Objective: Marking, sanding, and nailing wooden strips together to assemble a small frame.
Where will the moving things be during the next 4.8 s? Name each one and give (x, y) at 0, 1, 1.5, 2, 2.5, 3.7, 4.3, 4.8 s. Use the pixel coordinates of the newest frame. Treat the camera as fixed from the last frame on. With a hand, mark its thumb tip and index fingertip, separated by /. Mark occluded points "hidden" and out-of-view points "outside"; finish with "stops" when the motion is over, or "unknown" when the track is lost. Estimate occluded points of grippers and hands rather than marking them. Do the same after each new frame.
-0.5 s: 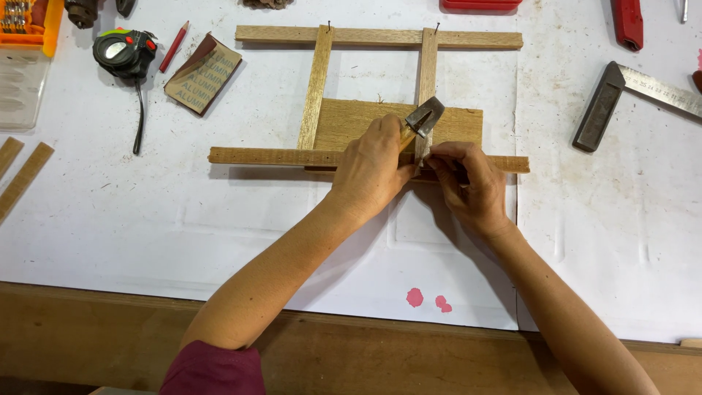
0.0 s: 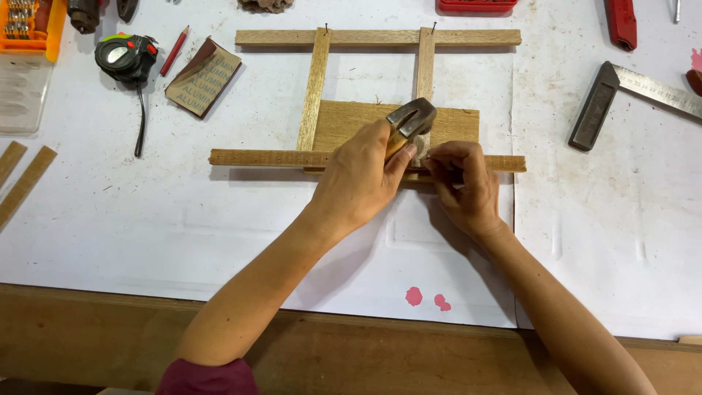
claw hammer with wooden handle: (399, 134) (405, 148) (406, 157) (406, 160) (408, 163) (380, 136) (380, 141) (400, 140)
left hand: (414, 151)/(391, 151) (420, 162)/(403, 127) (418, 166)/(398, 146) (416, 169)/(392, 161) (412, 171)/(395, 161) (378, 151)/(371, 120) (376, 155)/(368, 127) (416, 156)/(394, 144)
right hand: (435, 169)/(445, 151) (428, 161)/(456, 145) (431, 162)/(458, 148) (430, 163)/(458, 147) (432, 164)/(459, 148) (433, 151)/(436, 146) stops

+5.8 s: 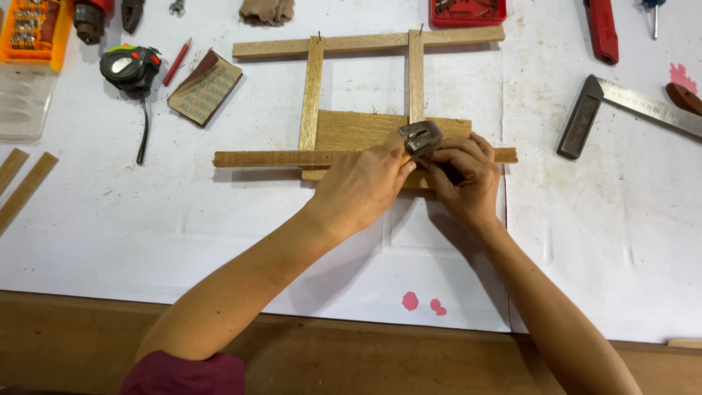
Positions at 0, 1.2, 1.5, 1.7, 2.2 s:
claw hammer with wooden handle: (407, 154) (378, 137) (378, 140) (392, 151) (430, 147)
left hand: (411, 164)/(396, 146) (377, 165)/(368, 133) (379, 156)/(367, 137) (394, 167)/(384, 143) (436, 159)/(443, 128)
right hand: (428, 167)/(434, 159) (427, 164)/(431, 153) (425, 168)/(431, 155) (428, 163)/(454, 120) (464, 155)/(468, 122)

